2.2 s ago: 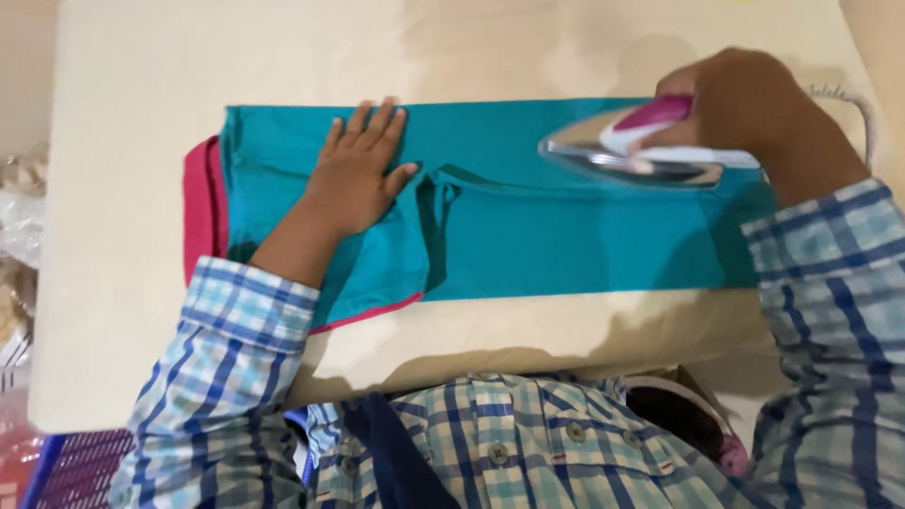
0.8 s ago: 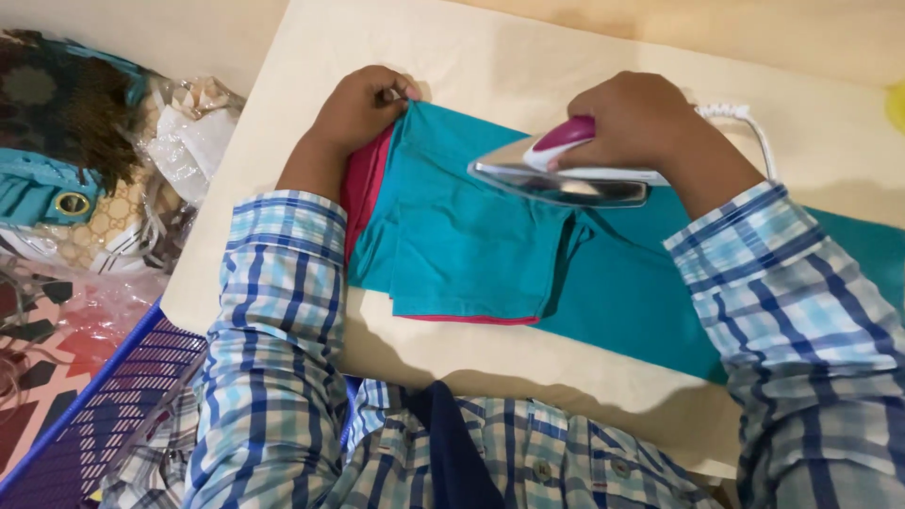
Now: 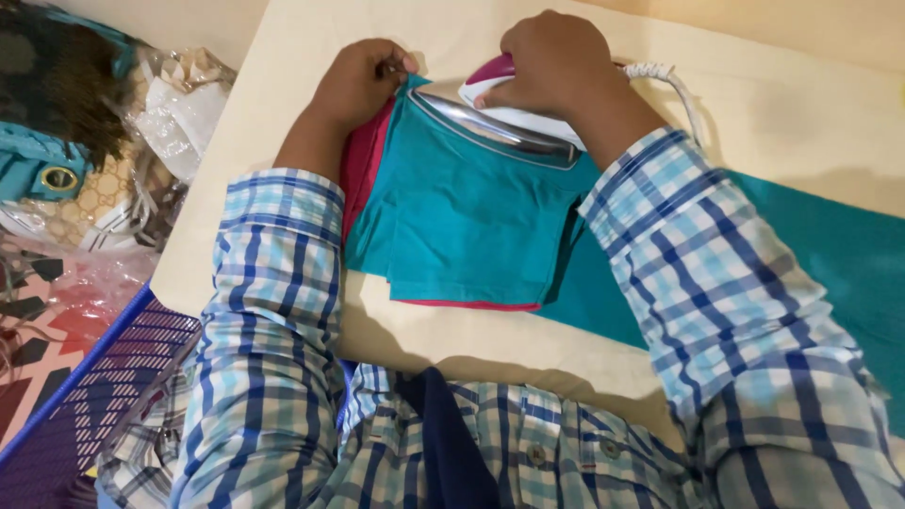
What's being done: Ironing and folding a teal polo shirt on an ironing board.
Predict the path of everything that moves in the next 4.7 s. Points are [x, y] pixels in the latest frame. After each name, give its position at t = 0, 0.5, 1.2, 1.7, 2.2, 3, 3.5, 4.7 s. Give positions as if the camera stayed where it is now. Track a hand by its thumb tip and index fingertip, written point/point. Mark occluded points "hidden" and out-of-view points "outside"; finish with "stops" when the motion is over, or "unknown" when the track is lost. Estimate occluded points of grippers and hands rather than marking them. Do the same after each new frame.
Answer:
white and magenta iron: [506, 113] [547, 136] [637, 188] [733, 223] [895, 252] outside outside outside
left hand: [398, 77]/[413, 74] [399, 78]/[409, 72] [399, 83]/[411, 81] [409, 111]/[410, 89] [411, 134]/[443, 113] [520, 191]/[526, 137] [517, 193]/[522, 138] [508, 202]/[519, 145]
right hand: [476, 108]/[516, 67] [518, 123]/[563, 88] [604, 178]/[644, 145] [679, 208]/[719, 173] [773, 213]/[827, 192] [896, 230]/outside outside outside

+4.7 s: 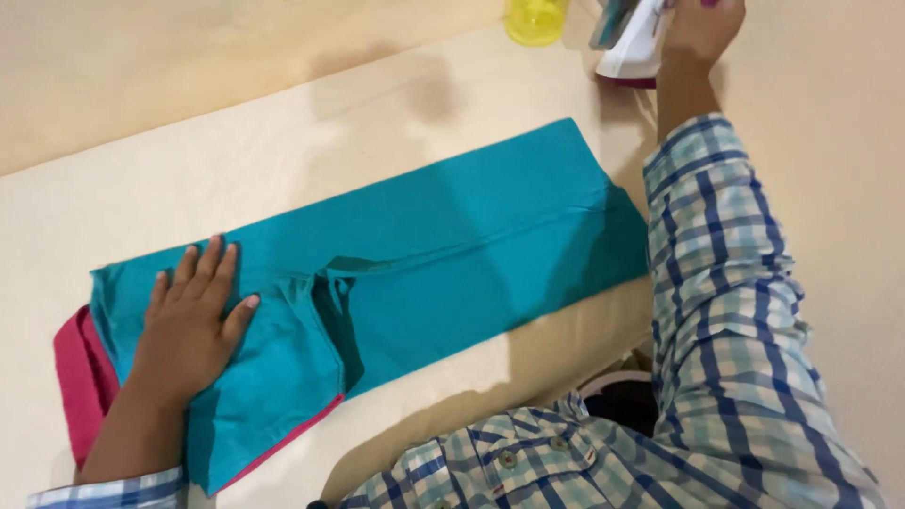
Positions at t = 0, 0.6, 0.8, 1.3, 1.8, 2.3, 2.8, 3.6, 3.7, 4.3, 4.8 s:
white and magenta iron: [639, 35] [658, 26] [620, 74] stops
teal polo shirt with pink collar: [375, 280] [375, 280] [375, 280] [375, 280] [376, 251] [397, 275] [399, 282] [375, 280] stops
left hand: [251, 302]/[234, 245] [250, 302]/[231, 246] [253, 294]/[236, 240] [218, 316]/[233, 292] [178, 303]/[239, 299] [135, 270]/[146, 226] [179, 278]/[121, 215] [233, 273]/[157, 218] [280, 299]/[227, 228] [270, 300]/[246, 246] [361, 316]/[345, 246]
right hand: outside [695, 10]/[692, 16] outside/[779, 26] [394, 366]/[341, 348] [315, 363]/[315, 368] [281, 226]/[256, 177] [316, 270]/[278, 235] [286, 265]/[257, 204] [277, 287]/[238, 225] [403, 253]/[378, 196] [524, 159]/[538, 111]

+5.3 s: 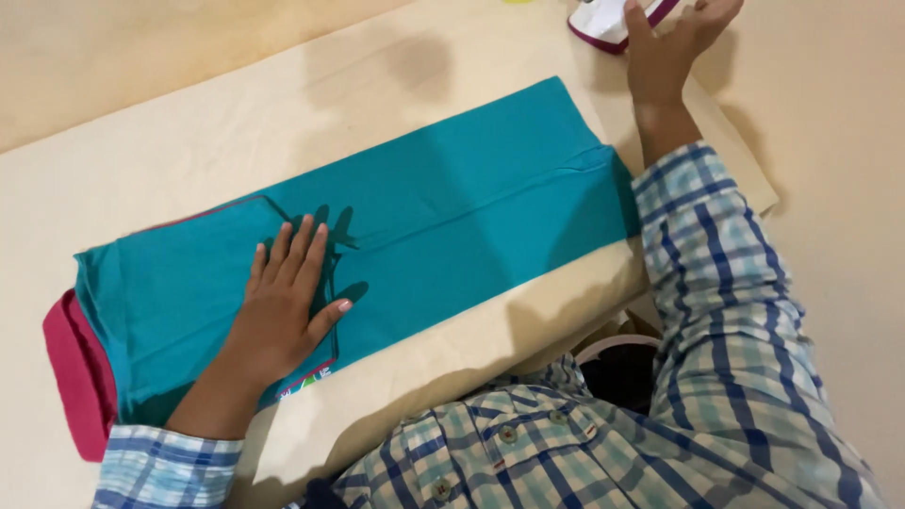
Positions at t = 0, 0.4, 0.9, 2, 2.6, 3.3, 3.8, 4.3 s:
white and magenta iron: [617, 20] [637, 6] [535, 12] [224, 228] [205, 207] [263, 186] [296, 213] [336, 206]
left hand: [347, 302]/[325, 229] [279, 286]/[255, 210] [132, 263]/[120, 233] [113, 273]/[83, 225] [157, 301]/[46, 217] [155, 309]/[129, 247] [149, 302]/[151, 257] [152, 305]/[149, 257]
right hand: [630, 1]/outside outside outside/[566, 3] [193, 233]/[222, 183] [158, 210]/[185, 157] [225, 178]/[249, 123] [278, 209]/[307, 164] [322, 209]/[341, 158]

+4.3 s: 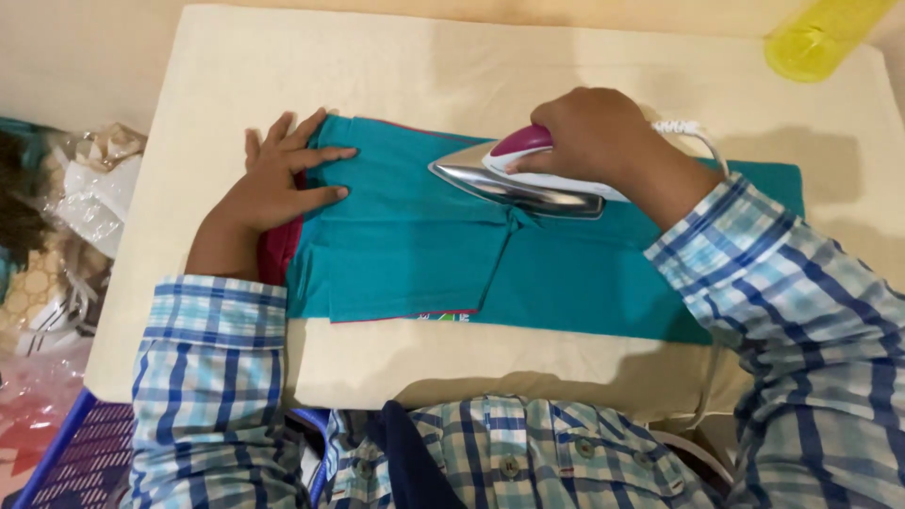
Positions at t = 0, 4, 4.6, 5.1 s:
white and magenta iron: [526, 175] hidden [884, 92] [860, 107]
left hand: [341, 193]/[353, 154] [496, 195]/[479, 133] [492, 187]/[474, 129] [576, 254]/[559, 183]

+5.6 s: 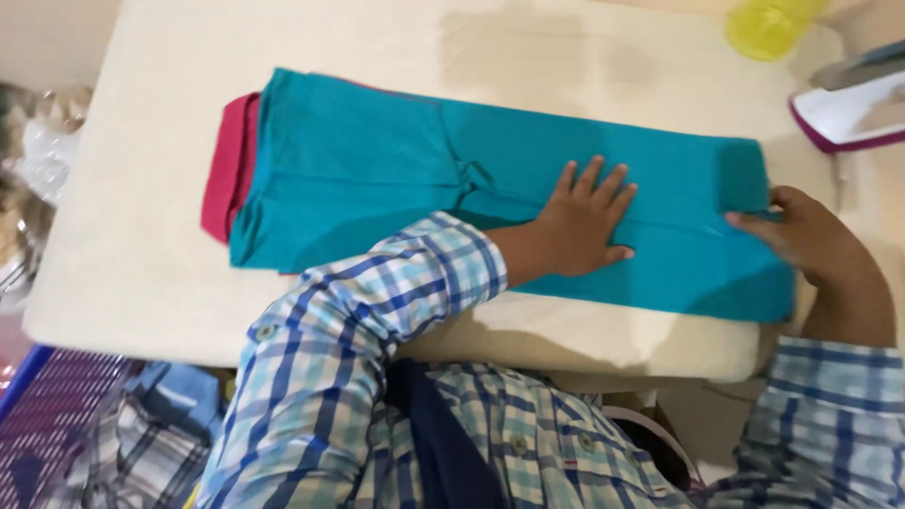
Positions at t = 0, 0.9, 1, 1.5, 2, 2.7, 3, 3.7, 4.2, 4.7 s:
teal polo shirt with pink collar: [502, 191] [464, 201] [458, 201] [419, 186] [406, 195] [443, 177] [536, 140] [581, 123] stops
left hand: [631, 255]/[635, 187] [500, 160]/[474, 134] [481, 157]/[460, 116] [312, 126]/[320, 87] [283, 147]/[291, 109] [318, 189]/[317, 102] [424, 154]/[414, 70] [456, 175]/[470, 111] [446, 178]/[439, 152] [543, 128]/[542, 56]
right hand: [725, 213]/[754, 202] [546, 190]/[527, 167] [561, 176]/[549, 157] [598, 168]/[597, 157] [560, 194]/[559, 157] [565, 199]/[564, 121] [655, 154]/[656, 81] [685, 190]/[689, 90] [685, 194]/[697, 110] [607, 105]/[634, 54]

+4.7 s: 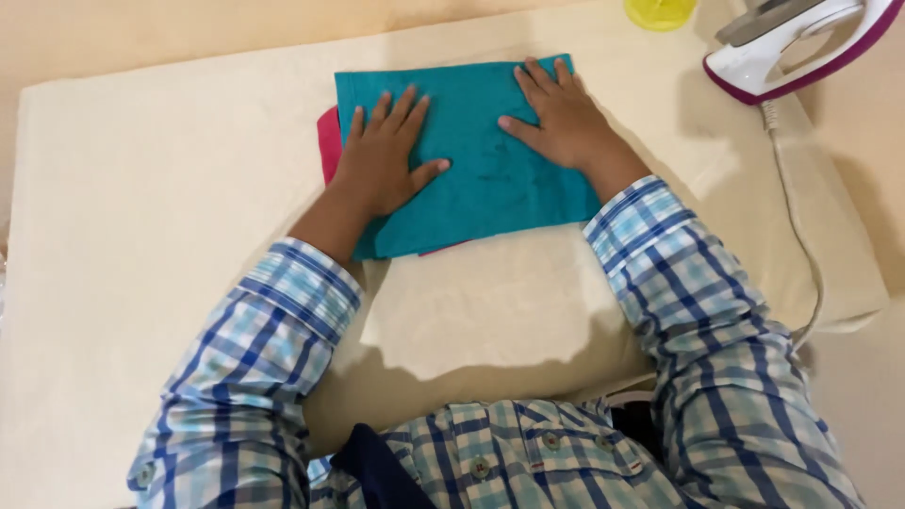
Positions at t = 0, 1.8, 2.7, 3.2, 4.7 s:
white and magenta iron: [792, 47] hidden [596, 182] [569, 189] [423, 199]
left hand: [446, 162]/[425, 94] [360, 122]/[354, 80] [407, 169]/[403, 109] [402, 167]/[398, 108] [338, 119]/[352, 89]

